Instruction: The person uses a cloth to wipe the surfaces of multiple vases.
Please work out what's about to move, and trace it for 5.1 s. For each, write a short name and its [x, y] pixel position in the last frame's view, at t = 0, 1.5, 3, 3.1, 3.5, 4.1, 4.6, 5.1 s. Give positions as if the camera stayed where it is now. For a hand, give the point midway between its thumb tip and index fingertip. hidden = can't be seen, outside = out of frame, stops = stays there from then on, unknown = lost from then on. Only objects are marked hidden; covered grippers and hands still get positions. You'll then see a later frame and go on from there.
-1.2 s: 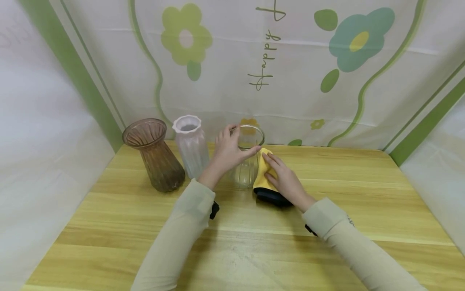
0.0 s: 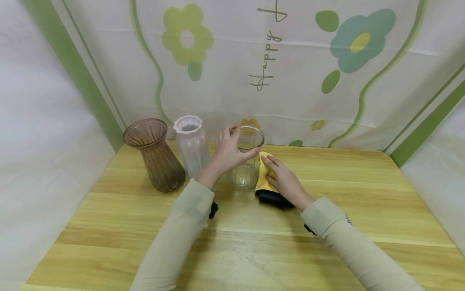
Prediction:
yellow and black cloth: [268, 181] [269, 181] [268, 179] [267, 176] [265, 172] [268, 179] [266, 174] [265, 175]
right hand: [265, 168] [266, 168] [266, 164] [265, 160] [264, 156] [265, 165] [264, 159] [264, 159]

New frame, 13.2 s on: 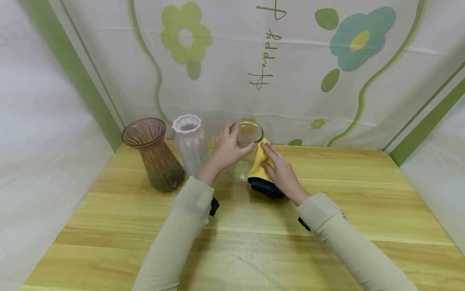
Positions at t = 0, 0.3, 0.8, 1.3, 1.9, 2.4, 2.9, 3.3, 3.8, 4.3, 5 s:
yellow and black cloth: [262, 170] [262, 169] [263, 175] [264, 175] [263, 171] [266, 178] [263, 168] [265, 175] [267, 178] [264, 168] [267, 175]
right hand: [262, 154] [262, 153] [263, 160] [264, 160] [262, 156] [264, 163] [263, 153] [264, 161] [265, 163] [263, 153] [264, 161]

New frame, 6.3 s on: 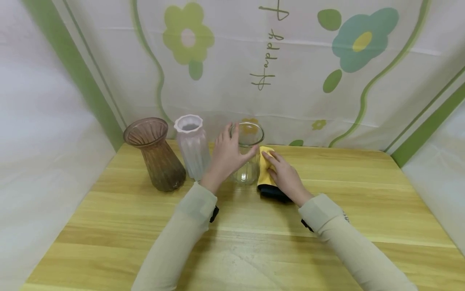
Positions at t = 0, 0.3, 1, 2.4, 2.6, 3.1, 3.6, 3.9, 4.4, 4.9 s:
pale pink ribbed vase: [194, 149] [194, 149] [194, 149] [194, 149] [194, 149] [194, 149] [195, 150] [196, 149] [200, 148] [203, 151]
left hand: [247, 134] [245, 133] [244, 127] [220, 116] [203, 116] [193, 122] [191, 121] [194, 121] [199, 120] [200, 121]

